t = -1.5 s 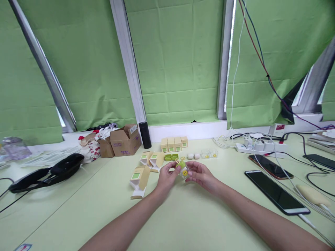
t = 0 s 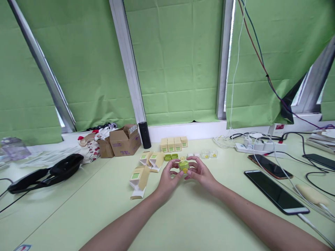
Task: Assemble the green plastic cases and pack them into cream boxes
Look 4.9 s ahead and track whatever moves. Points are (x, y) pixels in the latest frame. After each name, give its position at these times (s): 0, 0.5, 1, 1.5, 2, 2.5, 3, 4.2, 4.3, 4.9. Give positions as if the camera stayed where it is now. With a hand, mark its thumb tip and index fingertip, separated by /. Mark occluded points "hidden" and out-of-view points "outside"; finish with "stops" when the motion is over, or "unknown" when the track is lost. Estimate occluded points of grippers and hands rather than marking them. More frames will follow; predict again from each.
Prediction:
green case lid with white insert: (184, 165) (184, 165) (184, 163) (189, 162) (185, 163) (183, 168) (183, 167) (184, 173) stops
clear plastic case base: (185, 171) (185, 171) (187, 167) (190, 167) (188, 167) (186, 168) (186, 168) (185, 180) stops
left hand: (185, 171)/(181, 162) (184, 170)/(182, 163) (184, 170)/(179, 159) (178, 168)/(181, 171) (182, 168)/(180, 161) (185, 174)/(182, 161) (185, 173)/(181, 161) (187, 182)/(185, 171) (187, 181)/(183, 167) (145, 171)/(141, 162)
right hand: (187, 171)/(188, 161) (187, 170)/(186, 162) (191, 165)/(187, 158) (194, 164)/(190, 157) (191, 164)/(191, 156) (187, 173)/(187, 157) (187, 172)/(188, 157) (194, 168)/(194, 159) stops

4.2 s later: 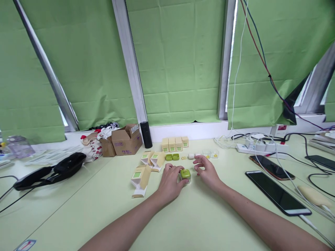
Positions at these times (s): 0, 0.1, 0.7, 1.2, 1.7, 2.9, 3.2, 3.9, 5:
cream box with green label: (141, 177) (141, 177) (143, 179) (140, 179) (178, 148) (184, 163) (182, 164) (175, 157) (181, 157)
left hand: (188, 182)/(186, 171) (188, 181)/(184, 167) (147, 170)/(142, 161) (141, 177)/(142, 166) (180, 160)/(178, 153) (173, 166)/(178, 161) (172, 167)/(177, 167) (178, 164)/(171, 152) (176, 159)/(172, 154)
right hand: (195, 167)/(195, 159) (195, 167)/(195, 159) (196, 167)/(195, 159) (196, 166)/(195, 158) (189, 165)/(187, 157) (195, 170)/(192, 151) (196, 167)/(191, 157) (195, 168)/(191, 157) (190, 171)/(185, 160)

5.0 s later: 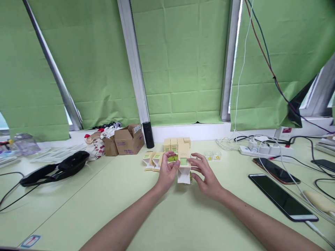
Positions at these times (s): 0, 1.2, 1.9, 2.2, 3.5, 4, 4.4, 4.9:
left hand: (179, 160)/(174, 154) (185, 167)/(183, 160) (185, 168)/(185, 162) (186, 170)/(185, 161) (189, 176)/(185, 156) (187, 172)/(183, 158) stops

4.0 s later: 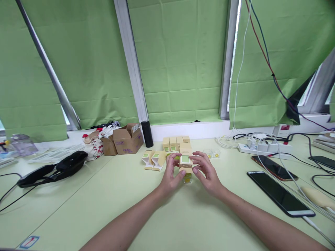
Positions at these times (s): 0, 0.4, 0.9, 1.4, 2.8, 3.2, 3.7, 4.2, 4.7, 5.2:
green case lid with white insert: (187, 176) (187, 176) (187, 176) (187, 176) (187, 176) (187, 176) (187, 176) (187, 176) (186, 172) (195, 167)
clear plastic case base: (187, 181) (187, 181) (187, 181) (187, 181) (187, 181) (187, 181) (187, 181) (187, 181) (186, 178) (194, 173)
cream box with green label: (186, 160) (185, 160) (185, 160) (185, 160) (185, 159) (184, 155) (184, 153) (178, 154) (176, 158) (183, 172)
left hand: (186, 171)/(182, 156) (185, 170)/(181, 157) (184, 169)/(181, 158) (185, 168)/(181, 158) (185, 167)/(183, 160) (185, 166)/(182, 157) (182, 165)/(179, 153) (180, 160)/(176, 154) (176, 163)/(173, 155) (179, 176)/(182, 165)
right hand: (194, 168)/(190, 159) (194, 169)/(189, 160) (193, 170)/(189, 161) (191, 171)/(189, 161) (192, 167)/(188, 161) (190, 168)/(187, 157) (189, 173)/(187, 156) (188, 178)/(180, 163) (190, 178)/(185, 169) (197, 173)/(194, 166)

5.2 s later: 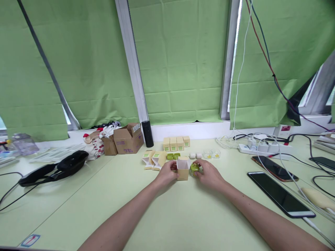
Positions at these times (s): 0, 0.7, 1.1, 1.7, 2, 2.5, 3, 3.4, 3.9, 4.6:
green case lid with white insert: (195, 167) (194, 167) (195, 167) (197, 151) (192, 159) (190, 162) (189, 166) (189, 170) (187, 171) (188, 173)
clear plastic case base: (194, 173) (194, 173) (194, 173) (194, 157) (189, 163) (188, 167) (187, 171) (188, 175) hidden hidden
cream box with green label: (183, 172) (182, 173) (184, 172) (188, 178) stops
left hand: (179, 176)/(182, 165) (177, 163)/(178, 158) (175, 169)/(178, 158) (179, 174)/(182, 162) stops
right hand: (197, 173)/(194, 166) (197, 172)/(194, 165) (197, 172)/(193, 166) (199, 157)/(198, 149) (195, 164)/(191, 154) (193, 166)/(188, 159) (193, 171)/(189, 165) (192, 174)/(189, 170) (190, 167)/(189, 171) (190, 170)/(187, 175)

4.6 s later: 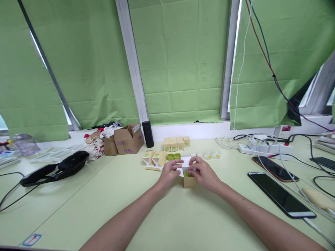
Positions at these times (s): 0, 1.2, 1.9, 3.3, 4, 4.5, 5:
left hand: (180, 174)/(184, 162) (185, 168)/(183, 164) (188, 170)/(182, 164) (188, 170)/(181, 163) (188, 170)/(183, 167) (188, 171)/(183, 169) (184, 167)/(183, 168)
right hand: (190, 170)/(188, 175) (198, 165)/(195, 158) (198, 168)/(196, 159) (190, 169)/(192, 162) (190, 169)/(191, 162) (194, 167)/(191, 162) (192, 172)/(190, 171)

